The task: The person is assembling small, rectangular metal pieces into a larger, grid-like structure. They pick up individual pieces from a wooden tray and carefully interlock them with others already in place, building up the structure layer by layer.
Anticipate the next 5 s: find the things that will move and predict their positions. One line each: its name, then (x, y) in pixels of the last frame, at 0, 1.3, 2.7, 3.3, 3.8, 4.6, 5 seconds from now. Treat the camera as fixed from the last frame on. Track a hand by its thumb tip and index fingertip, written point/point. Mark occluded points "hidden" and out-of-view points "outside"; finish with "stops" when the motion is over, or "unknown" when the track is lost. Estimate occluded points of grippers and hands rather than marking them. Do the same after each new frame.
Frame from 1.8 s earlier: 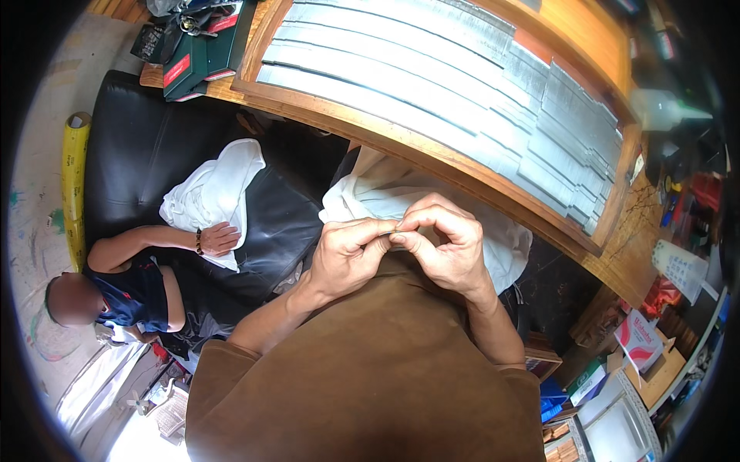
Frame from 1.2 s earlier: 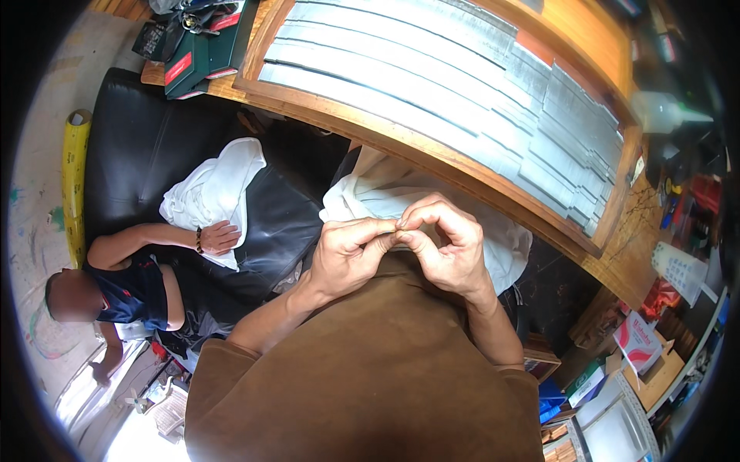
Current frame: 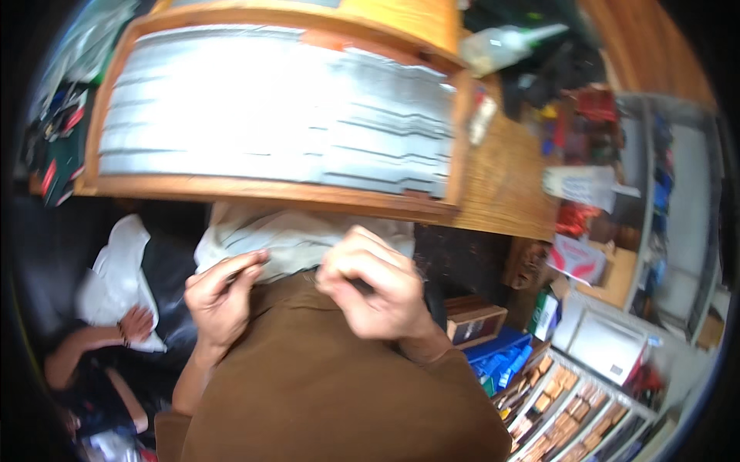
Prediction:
left hand: (255, 266)/(257, 254) (536, 213)/(535, 207) (264, 271)/(271, 258) (246, 275)/(253, 264) (256, 273)/(258, 262) (255, 276)/(257, 263) unknown
right hand: (324, 283)/(331, 281) (545, 197)/(550, 190) (257, 272)/(257, 263) (247, 279)/(238, 268) (244, 274)/(240, 266) (256, 277)/(256, 267) (256, 278)/(255, 268)

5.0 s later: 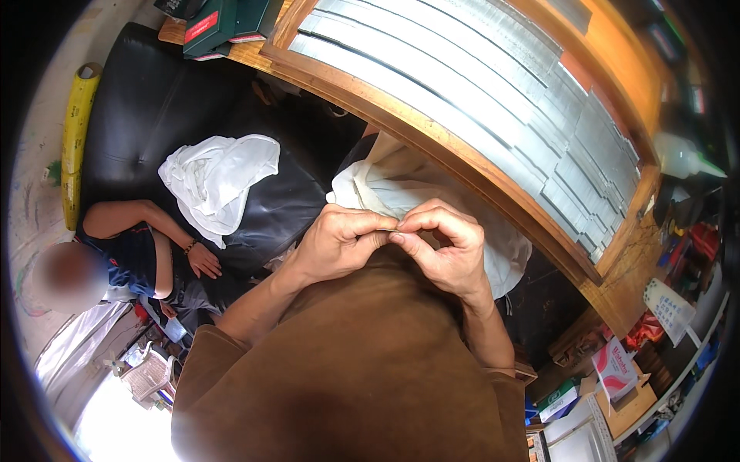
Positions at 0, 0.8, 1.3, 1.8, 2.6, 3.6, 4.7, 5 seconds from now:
stack of thin metal needles: (387, 231) (388, 231) (389, 232) (388, 232) (388, 232) (387, 233) (417, 247) hidden

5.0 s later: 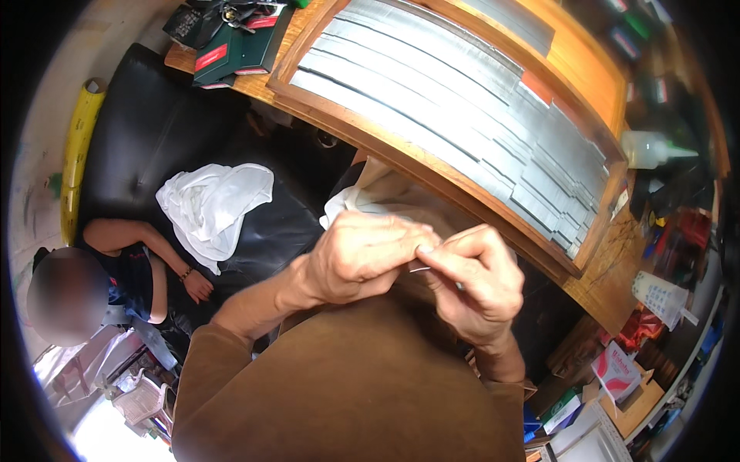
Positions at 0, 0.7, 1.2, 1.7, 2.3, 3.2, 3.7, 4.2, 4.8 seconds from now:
left hand: (405, 254)/(433, 239) (411, 182)/(449, 166) (445, 237)/(437, 233) (463, 193)/(470, 189) (411, 235)/(423, 228) (380, 242)/(394, 232) (375, 243)/(392, 233) (380, 247)/(395, 235) (387, 248)/(396, 242)
right hand: (423, 262)/(424, 246) (430, 180)/(437, 161) (477, 196)/(477, 185) (464, 172)/(452, 186) (424, 217)/(419, 222) (387, 247)/(387, 236) (385, 249)/(385, 238) stops

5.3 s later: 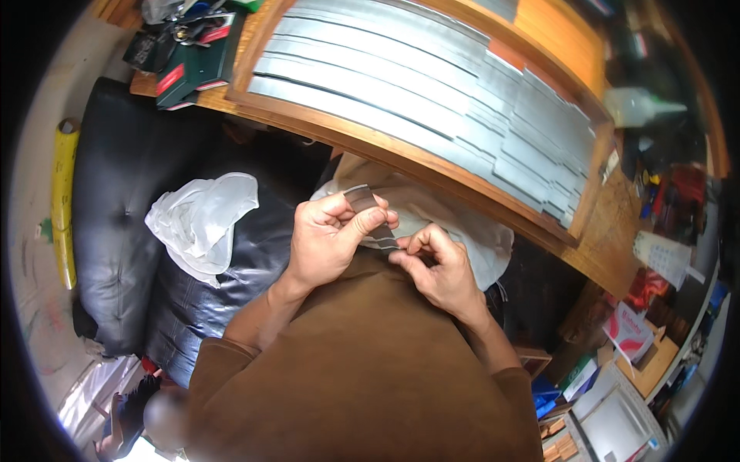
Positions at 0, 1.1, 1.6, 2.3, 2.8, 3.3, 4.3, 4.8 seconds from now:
stack of thin metal needles: (371, 217) (410, 247) (421, 256) (522, 267) (452, 258) (445, 265) (446, 263) (447, 250)
left hand: (379, 214)/(383, 207) (341, 221)/(425, 239) (375, 251)/(427, 243) (450, 247)/(457, 236) (448, 202)/(459, 232) (464, 247)/(462, 240) (452, 236)/(465, 229) (467, 241)/(463, 240)
right hand: (396, 256)/(413, 246) (420, 264)/(433, 269) (411, 265)/(426, 268) (493, 283)/(499, 295) (435, 295)/(450, 303) (430, 300)/(447, 306) (431, 297)/(447, 304) (429, 287)/(446, 288)

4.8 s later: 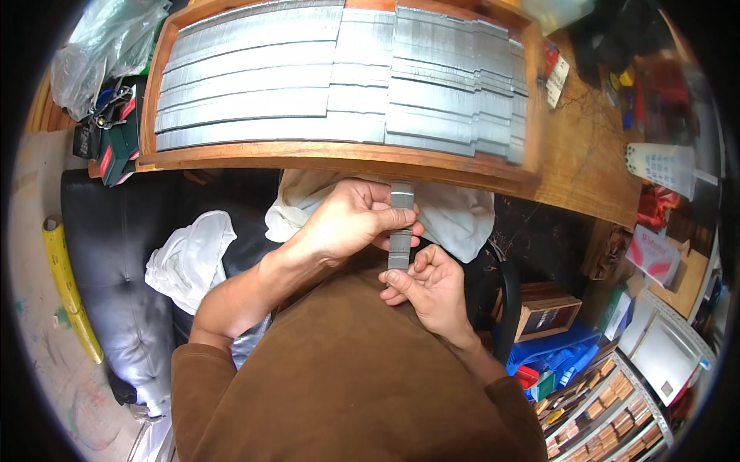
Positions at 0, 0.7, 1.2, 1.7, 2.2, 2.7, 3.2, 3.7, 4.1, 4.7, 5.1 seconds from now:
stack of thin metal needles: (400, 229) (386, 249) (385, 254) (381, 259) (388, 92) outside outside outside outside outside outside
left hand: (413, 213)/(415, 213) (397, 245)/(402, 248) (400, 245)/(409, 245) (394, 244)/(402, 247) (400, 136)/(390, 12) outside (437, 10)/outside (431, 16)/(407, 1) (421, 10)/outside (420, 7)/(400, 2) outside
right hand: (396, 272)/(416, 269) (399, 215)/(388, 220) (396, 219)/(390, 217) (382, 215)/(373, 216) (400, 90)/(386, 61) outside outside outside outside outside outside

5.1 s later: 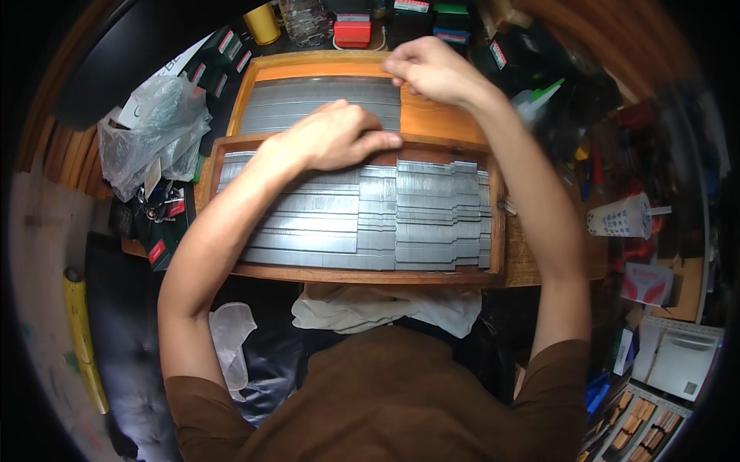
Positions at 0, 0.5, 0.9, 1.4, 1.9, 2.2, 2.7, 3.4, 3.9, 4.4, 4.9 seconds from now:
narrow stack of metal needles: hidden hidden (363, 214) (361, 203) (346, 202) (351, 172) (385, 179) (370, 188) (420, 167) (343, 273) (335, 279)
wide stack of metal needles: hidden hidden hidden hidden (336, 223) (336, 223) (340, 220) (332, 212) (280, 210) (327, 295) (333, 299)
left hand: (394, 139)/(370, 137) (355, 245)/(355, 214) (359, 257)/(351, 221) (362, 260)/(332, 236) (342, 154)/(337, 131) (313, 145)/(313, 128) (349, 249)/(325, 221) (338, 187)/(326, 139) (273, 184)/(280, 168) (308, 271)/(311, 257) (316, 269)/(319, 258)
right hand: (385, 69)/(386, 72) (388, 150)/(381, 147) (381, 152)/(379, 151) (360, 152)/(369, 150) (352, 145)/(357, 139) (375, 171)/(374, 166) (418, 184)/(418, 175) (412, 189)/(407, 180) (446, 226)/(454, 214) (372, 312)/(378, 302) (362, 314)/(369, 302)

